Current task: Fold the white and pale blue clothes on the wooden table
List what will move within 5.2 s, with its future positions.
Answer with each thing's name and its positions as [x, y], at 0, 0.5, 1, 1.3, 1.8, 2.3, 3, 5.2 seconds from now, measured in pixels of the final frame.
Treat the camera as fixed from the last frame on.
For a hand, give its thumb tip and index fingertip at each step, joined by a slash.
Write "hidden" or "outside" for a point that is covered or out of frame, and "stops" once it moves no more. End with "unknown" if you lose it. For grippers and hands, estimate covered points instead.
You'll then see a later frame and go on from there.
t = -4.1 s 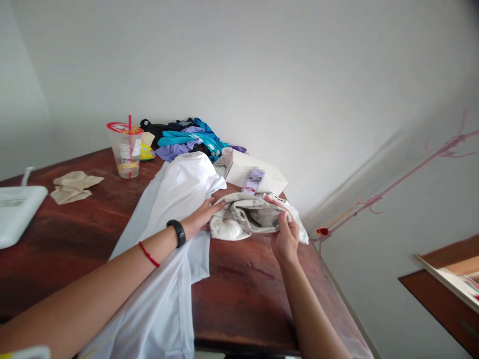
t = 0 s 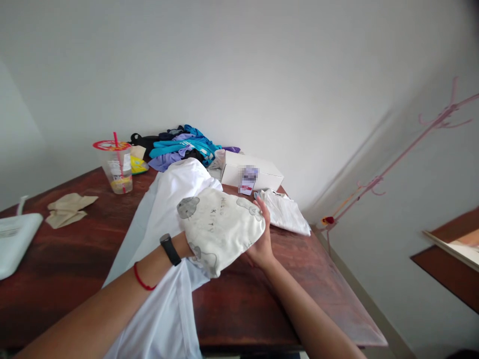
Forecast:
cream cartoon-print shirt: [222, 228] [226, 228] [238, 234] [232, 228] [224, 231] [222, 231] [224, 235] [226, 239]
right hand: [232, 238]/[261, 202] [253, 225]/[250, 221] [253, 215]/[247, 212] [247, 216]/[241, 215] [246, 215]/[244, 209] [244, 222]/[240, 213] [252, 212]/[255, 210] unknown

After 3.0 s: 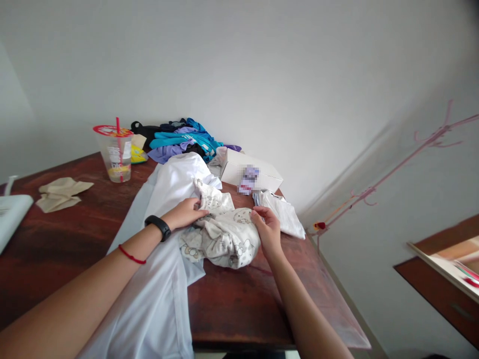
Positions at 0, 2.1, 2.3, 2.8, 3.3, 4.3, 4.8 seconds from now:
cream cartoon-print shirt: [223, 232] [226, 236] [222, 227] [221, 225] [227, 227] [226, 268] [194, 253]
left hand: [211, 211]/[205, 205] [225, 211]/[232, 203] [240, 249]/[250, 235] [221, 299]/[249, 253] [218, 261]/[247, 266] outside/[237, 335] [95, 310]/[94, 298]

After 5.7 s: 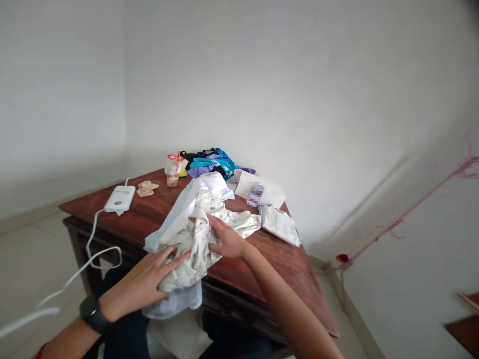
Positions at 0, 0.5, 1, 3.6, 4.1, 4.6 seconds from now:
cream cartoon-print shirt: [201, 237] [201, 234] [226, 240] [206, 197] stops
left hand: [163, 287]/[186, 254] [150, 258]/[170, 243] [148, 243]/[152, 242] unknown
right hand: [210, 246]/[208, 214] [212, 238]/[209, 220] [287, 243]/[285, 229] [238, 214]/[236, 218] stops

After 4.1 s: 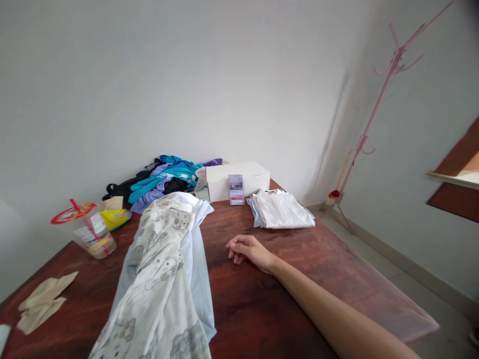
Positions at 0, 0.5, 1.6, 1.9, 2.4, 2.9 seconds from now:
white pinstriped shirt: [282, 209] [282, 209] [279, 212] [278, 214] [203, 254] [222, 261]

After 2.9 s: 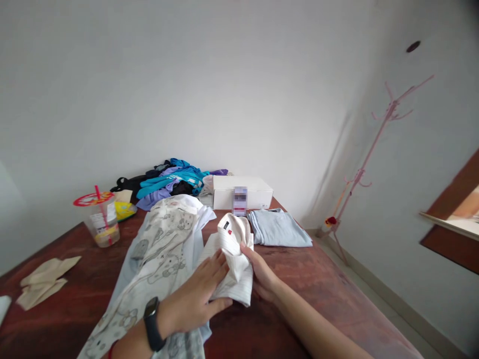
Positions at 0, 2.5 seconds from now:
white pinstriped shirt: [231, 259] [207, 311]
left hand: [230, 300]/[238, 258] [202, 249]/[205, 248]
right hand: [241, 241]/[225, 244] [229, 266]/[229, 263]

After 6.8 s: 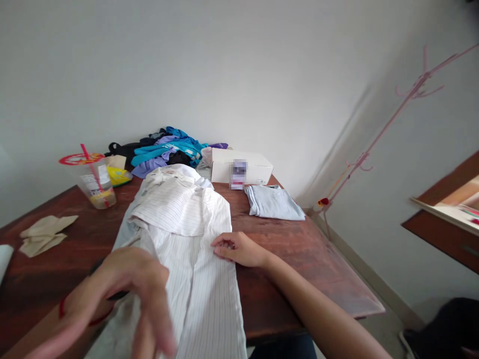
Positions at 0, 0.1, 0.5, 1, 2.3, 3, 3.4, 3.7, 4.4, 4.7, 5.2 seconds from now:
white pinstriped shirt: [187, 254] [185, 247] [185, 263] [186, 265] [190, 268] [190, 270] [191, 271] [191, 270] [188, 268] [186, 267] [184, 264]
right hand: [214, 252]/[211, 250] [215, 252]/[212, 250] [215, 252]/[210, 247] [221, 236]/[219, 229] [218, 254]/[214, 248] [225, 238]/[220, 223] [221, 245]/[216, 240] [223, 244]/[218, 242] [220, 249]/[214, 249] [215, 263]/[205, 243] [215, 263]/[211, 242]

